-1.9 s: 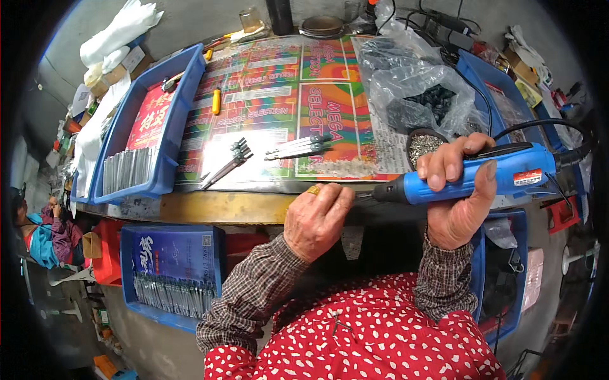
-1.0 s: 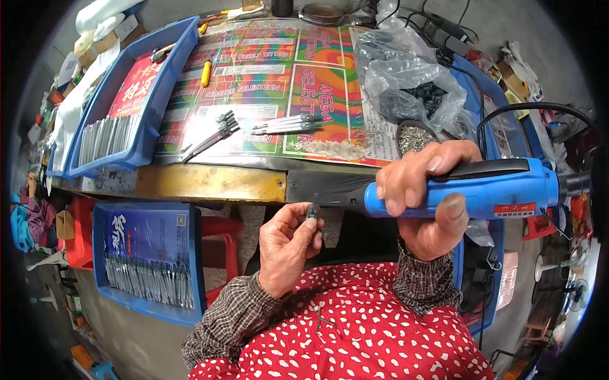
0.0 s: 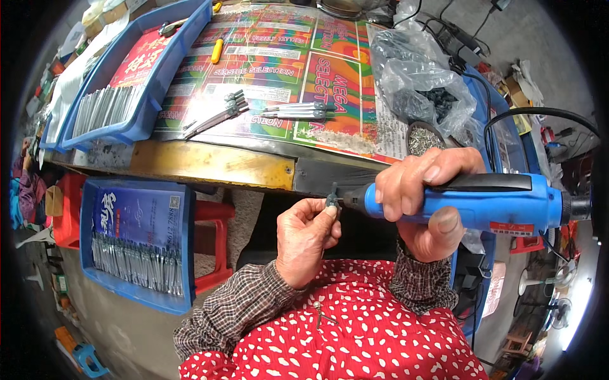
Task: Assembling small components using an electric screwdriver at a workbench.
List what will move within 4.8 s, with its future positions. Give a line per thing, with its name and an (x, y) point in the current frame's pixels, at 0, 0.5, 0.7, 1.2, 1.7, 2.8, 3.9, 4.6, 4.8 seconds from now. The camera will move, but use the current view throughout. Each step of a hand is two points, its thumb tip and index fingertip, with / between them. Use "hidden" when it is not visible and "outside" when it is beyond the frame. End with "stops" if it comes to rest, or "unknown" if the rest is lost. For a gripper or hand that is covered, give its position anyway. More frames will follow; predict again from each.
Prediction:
blue electric screwdriver: (461, 200) (455, 198) (452, 198) (447, 187) (446, 195) (440, 187) (467, 188) (478, 181) (476, 178)
metal drawing compass with dark head: (332, 207) (333, 203) (334, 202) (334, 201) (333, 201) (332, 202) (331, 212) (260, 148) (241, 130)
left hand: (333, 207)/(333, 208) (335, 204)/(335, 207) (336, 204)/(334, 207) (337, 203)/(336, 208) (338, 203)/(336, 207) (338, 203)/(337, 209) (333, 215)/(337, 212) (253, 157)/(254, 144) (237, 134)/(238, 125)

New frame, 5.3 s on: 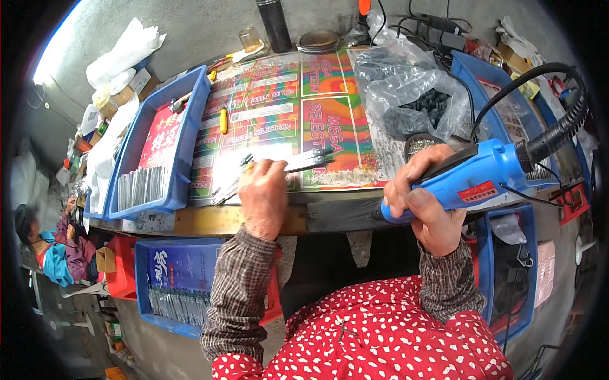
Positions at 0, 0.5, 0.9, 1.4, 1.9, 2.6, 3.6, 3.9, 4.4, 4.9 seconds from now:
blue electric screwdriver: (454, 180) (459, 178) (462, 174) (454, 164) (455, 163) (457, 169) (462, 165) (458, 163) (460, 166) hidden
metal drawing compass with dark head: (304, 167) (314, 170) (313, 168) (319, 173) (347, 198) (353, 205) stops
left hand: (277, 174)/(282, 165) (317, 173)/(313, 164) (316, 173)/(314, 162) (322, 178)/(322, 164) (346, 207)/(353, 195) (350, 211)/(351, 204) stops
right hand: (399, 192)/(417, 161) (425, 183)/(437, 158) (426, 168)/(440, 149) (420, 154)/(435, 138) (431, 149)/(440, 136) (464, 163)/(447, 142) (453, 154)/(455, 138) (437, 148)/(445, 136) (452, 154)/(450, 139) unknown

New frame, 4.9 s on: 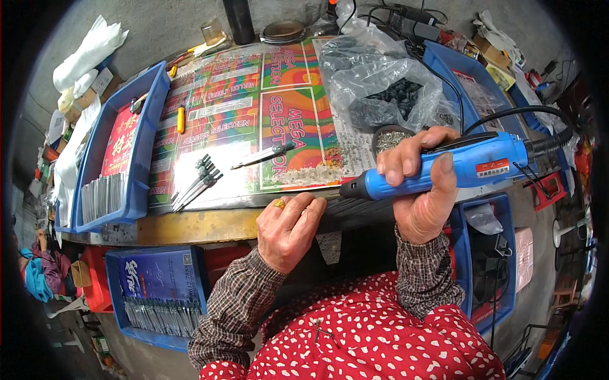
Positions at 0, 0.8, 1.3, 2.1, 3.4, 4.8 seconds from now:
blue electric screwdriver: hidden hidden (437, 172) (440, 171) (439, 190) (389, 235)
metal drawing compass with dark head: (320, 201) (319, 205) (319, 206) (318, 202) (301, 227) (315, 235)
left hand: (315, 209)/(319, 201) (311, 213)/(315, 205) (316, 210)/(315, 206) (313, 209)/(320, 196) (303, 233)/(303, 220) (317, 238)/(317, 239)

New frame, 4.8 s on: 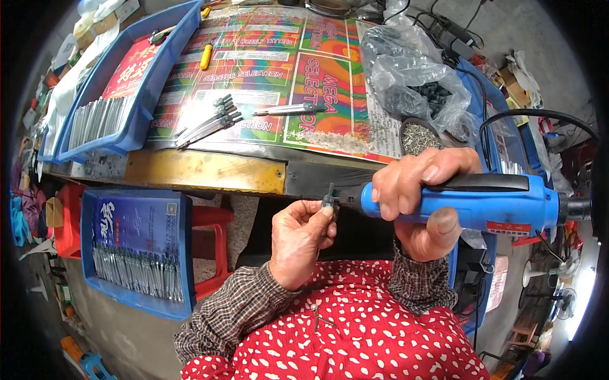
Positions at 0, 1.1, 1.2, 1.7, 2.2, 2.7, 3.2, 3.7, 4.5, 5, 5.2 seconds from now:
blue electric screwdriver: (455, 200) (441, 182) (440, 180) (443, 186) (436, 190) (433, 175) (448, 195) (479, 180) (482, 172) (469, 157) (461, 150)
metal drawing compass with dark head: (328, 205) (330, 204) (330, 204) (330, 204) (330, 204) (330, 203) (326, 212) (232, 141) (220, 137) stops
metal drawing compass with dark head: (289, 110) (289, 110) (289, 110) (289, 110) (289, 110) (289, 110) (289, 110) (289, 110) (304, 111) (300, 103) (303, 101)
right hand: (453, 227)/(435, 166) (380, 216)/(391, 163) (374, 193)/(391, 152) (386, 207)/(394, 152) (384, 210)/(390, 152) (345, 198)/(370, 149) (412, 226)/(404, 167) (451, 190)/(448, 150) (452, 163)/(460, 141) (439, 137)/(453, 127) (432, 129)/(447, 121)

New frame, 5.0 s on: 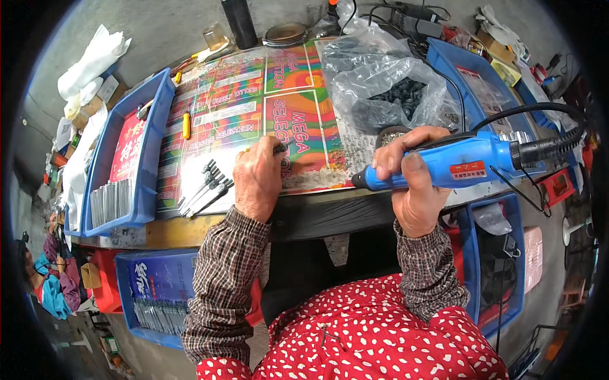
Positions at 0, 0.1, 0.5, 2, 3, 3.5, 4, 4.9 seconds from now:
blue electric screwdriver: (438, 163) (428, 158) (415, 151) (434, 173) (439, 176) hidden hidden (446, 180)
metal drawing compass with dark head: (273, 150) (273, 150) (278, 173) (317, 204) (318, 205) stops
left hand: (279, 153)/(276, 144) (279, 151)/(275, 140) (284, 174)/(282, 160) (312, 213)/(318, 196) (313, 213)/(320, 202) (312, 216)/(322, 202) (313, 214)/(319, 203) (314, 213)/(315, 199)
right hand: (396, 154)/(414, 135) (388, 148)/(405, 130) (377, 140)/(392, 124) (444, 170)/(424, 136) (463, 169)/(430, 141) unknown

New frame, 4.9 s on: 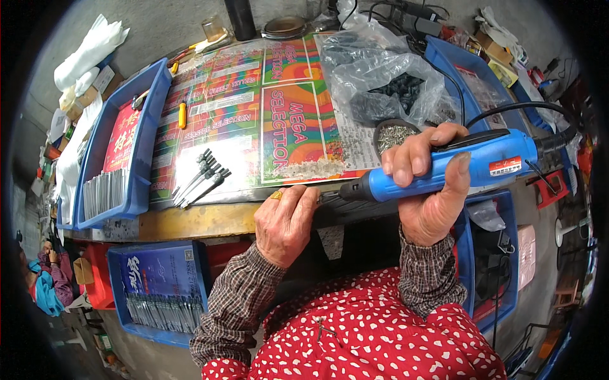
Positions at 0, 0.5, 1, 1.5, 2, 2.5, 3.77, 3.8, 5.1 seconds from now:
blue electric screwdriver: (447, 168) (448, 179) (424, 198) (405, 212) (391, 221) (384, 222) (355, 214) (354, 213) (366, 216)
metal drawing compass with dark head: (317, 199) (300, 215) (302, 238) (308, 239) (312, 231) stops
left hand: (311, 203)/(313, 188) (297, 223)/(299, 206) (300, 243)/(302, 232) (309, 241)/(312, 235) (315, 233)/(315, 234) stops
right hand: (475, 160)/(439, 136) (478, 175)/(442, 142) (443, 210)/(408, 162) (412, 232)/(387, 175) (400, 241)/(373, 182) (386, 247)/(367, 187) (288, 247)/(310, 183) (288, 247)/(310, 183) (317, 251)/(326, 185)

